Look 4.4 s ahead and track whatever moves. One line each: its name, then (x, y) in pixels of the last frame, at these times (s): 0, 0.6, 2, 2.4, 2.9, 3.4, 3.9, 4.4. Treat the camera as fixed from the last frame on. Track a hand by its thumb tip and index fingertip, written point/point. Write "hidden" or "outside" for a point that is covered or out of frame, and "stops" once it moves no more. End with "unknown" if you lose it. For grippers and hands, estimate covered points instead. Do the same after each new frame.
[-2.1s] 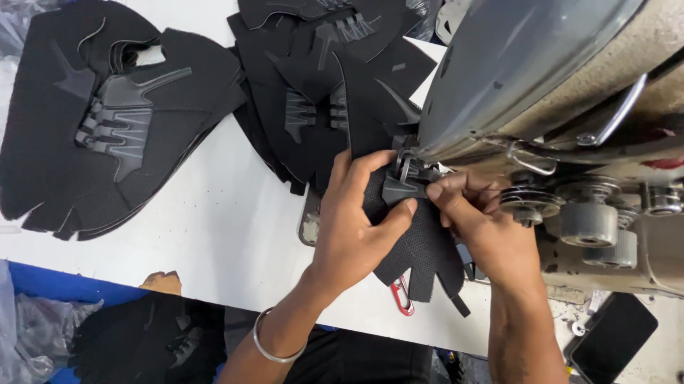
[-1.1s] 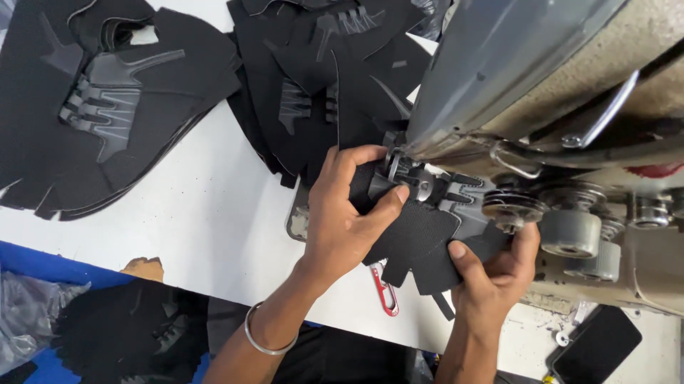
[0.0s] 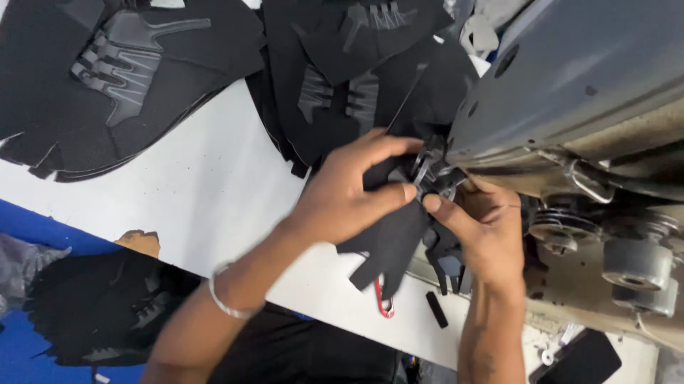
black shoe upper with grey trim: (417, 179) (430, 186) (441, 186) (420, 188) (414, 180) (390, 159) (402, 159) (423, 171)
left hand: (411, 193)/(418, 145) (409, 169)/(440, 131) (415, 205)/(428, 169) (404, 183)/(408, 147) (394, 169)/(406, 147) (419, 208)/(415, 191) (400, 187)/(383, 165) (411, 167)/(437, 143)
right hand: (422, 210)/(429, 176) (421, 202)/(467, 183) (502, 254)/(568, 251) (434, 251)/(463, 222) (427, 247)/(459, 220) (484, 186)/(498, 168) (472, 210)/(492, 193) (432, 250)/(445, 237)

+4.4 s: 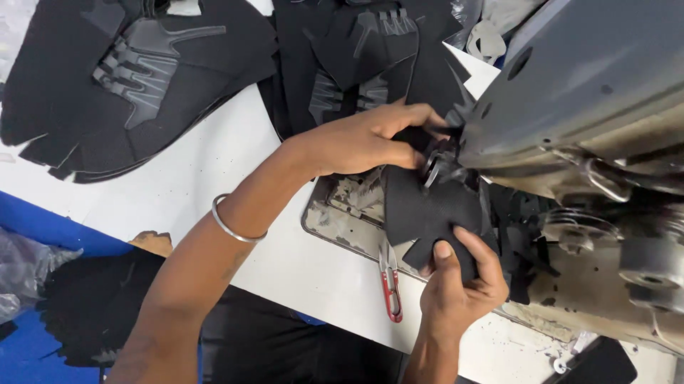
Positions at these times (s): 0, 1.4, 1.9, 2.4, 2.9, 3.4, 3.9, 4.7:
black shoe upper with grey trim: (433, 165) (392, 132) stops
pile of dark overlay pieces: (518, 240) (518, 240) (518, 240) (518, 240) (518, 240) (507, 262) (494, 253) (487, 249)
left hand: (420, 163)/(445, 140) outside unknown
right hand: (442, 246)/(455, 233) (467, 275)/(470, 268) (463, 275)/(466, 268) (467, 287)/(470, 279) (452, 281)/(453, 274) (452, 236)/(484, 217) (518, 245)/(524, 241) (475, 252)/(496, 223)

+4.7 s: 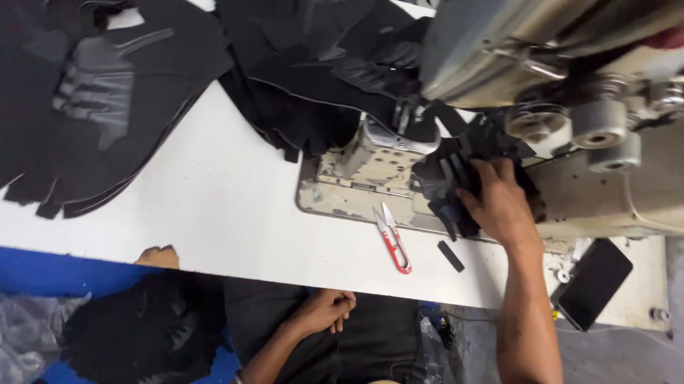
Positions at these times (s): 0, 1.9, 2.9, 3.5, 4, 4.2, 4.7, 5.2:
black shoe upper with grey trim: (85, 87) hidden (261, 233) (258, 234) (257, 231) (257, 229) (256, 235) (272, 313)
grey slotted overlay piece: hidden (394, 205) (260, 216) (256, 215) (253, 215) (254, 214) (254, 218) (275, 302)
pile of dark overlay pieces: (470, 176) (462, 164) stops
right hand: (462, 191)/(476, 159) (411, 206)/(414, 195) (275, 190)/(276, 187) (263, 193)/(266, 190) (256, 196)/(262, 192) (256, 196)/(263, 193) (301, 210)/(306, 206) (311, 247)/(317, 196)

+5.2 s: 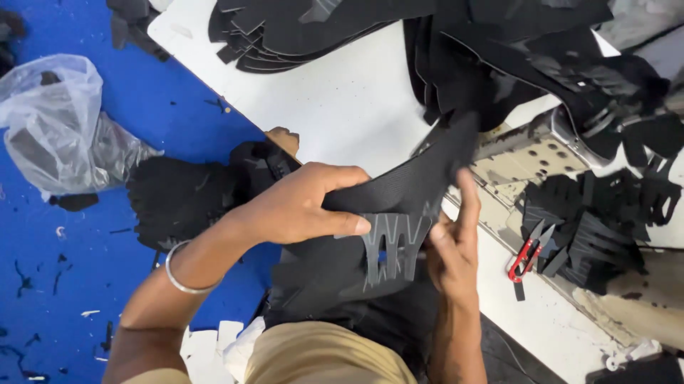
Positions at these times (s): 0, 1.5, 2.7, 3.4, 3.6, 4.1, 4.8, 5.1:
black shoe upper with grey trim: (379, 251) (469, 281) (509, 172) (517, 160) (581, 142) (534, 127) (529, 132) (526, 134)
grey slotted overlay piece: (391, 243) (452, 276) (538, 157) (540, 152) (577, 135) (543, 127) (540, 131) (537, 133)
left hand: (366, 227)/(372, 200) (471, 254)/(484, 244) (559, 129)/(568, 126) (568, 130)/(573, 119) (593, 123)/(619, 84) (562, 184)/(577, 162) (561, 175)/(581, 156) (556, 173)/(573, 160)
right hand: (433, 217)/(464, 177) (461, 289)/(501, 274) (548, 171)/(596, 154) (565, 165)/(616, 158) (580, 191)/(622, 196) (539, 193)/(546, 185) (570, 183)/(586, 161) (567, 183)/(584, 162)

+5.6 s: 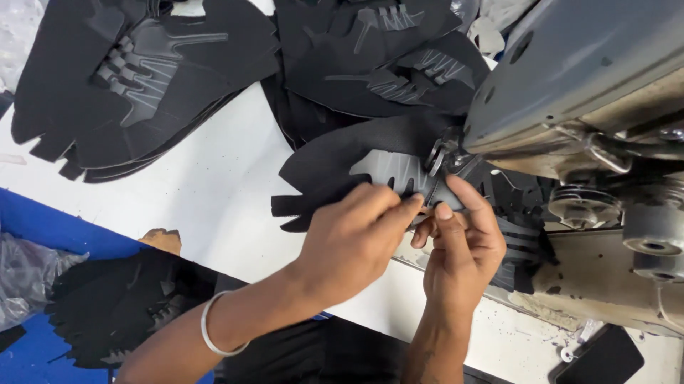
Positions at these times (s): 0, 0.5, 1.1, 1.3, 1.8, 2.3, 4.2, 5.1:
black shoe upper with grey trim: (406, 80) (406, 80) (406, 80) (406, 80) (406, 80) (406, 80) (406, 80) (296, 79)
black shoe upper with grey trim: (385, 176) (389, 176) (388, 176) (387, 175) (416, 184) (389, 187) (418, 203) (422, 178)
grey slotted overlay piece: (393, 173) (396, 173) (396, 172) (395, 172) (411, 194) (402, 182) (429, 204) (443, 193)
left hand: (407, 223)/(418, 196) (425, 215)/(422, 194) (428, 219)/(422, 198) (420, 225)/(418, 201) (426, 167)/(425, 88) (423, 162)/(426, 137) (409, 181)/(409, 162) (349, 155)/(329, 131)
right hand: (443, 207)/(450, 179) (445, 208)/(456, 180) (445, 207)/(453, 177) (445, 207)/(453, 177) (431, 203)/(454, 180) (432, 188)/(462, 170) unknown

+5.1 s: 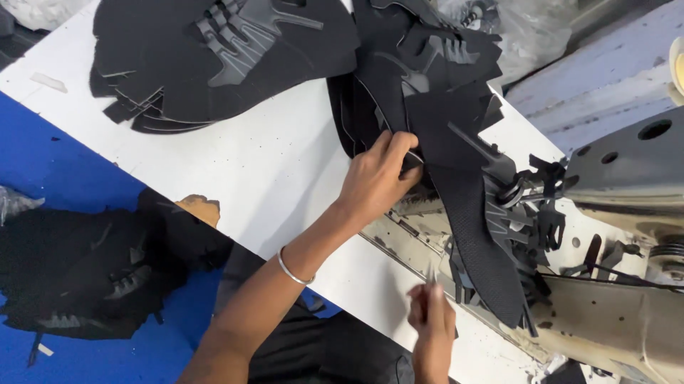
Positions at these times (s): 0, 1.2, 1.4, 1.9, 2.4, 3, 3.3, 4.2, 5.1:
black shoe upper with grey trim: (401, 91) (408, 114) stops
black shoe upper with grey trim: (486, 203) (511, 218) (518, 204) (493, 204) (485, 206) (490, 197) (485, 193) (488, 199) (487, 205)
grey slotted overlay piece: (504, 219) (501, 214) (490, 182) (485, 192) (482, 207) (492, 198) (491, 197) (496, 201) (495, 206)
red thread snips: (432, 283) (408, 287) (408, 287) (408, 287) (408, 287) (408, 287) (408, 287) hidden hidden
left hand: (416, 168)/(411, 143) (500, 178)/(549, 129) (499, 194)/(496, 177) (488, 204)/(482, 180) (479, 163)/(516, 143) (492, 196)/(496, 163) (485, 197)/(490, 160) (490, 198)/(494, 165) (492, 199)/(491, 165)
right hand: (442, 285)/(412, 296) (529, 281)/(563, 260) (586, 250)/(605, 240) (504, 218)/(511, 199) (465, 230)/(494, 207) (501, 211)/(512, 212) (505, 202)/(506, 205) (511, 210)/(503, 226) (502, 208)/(493, 220)

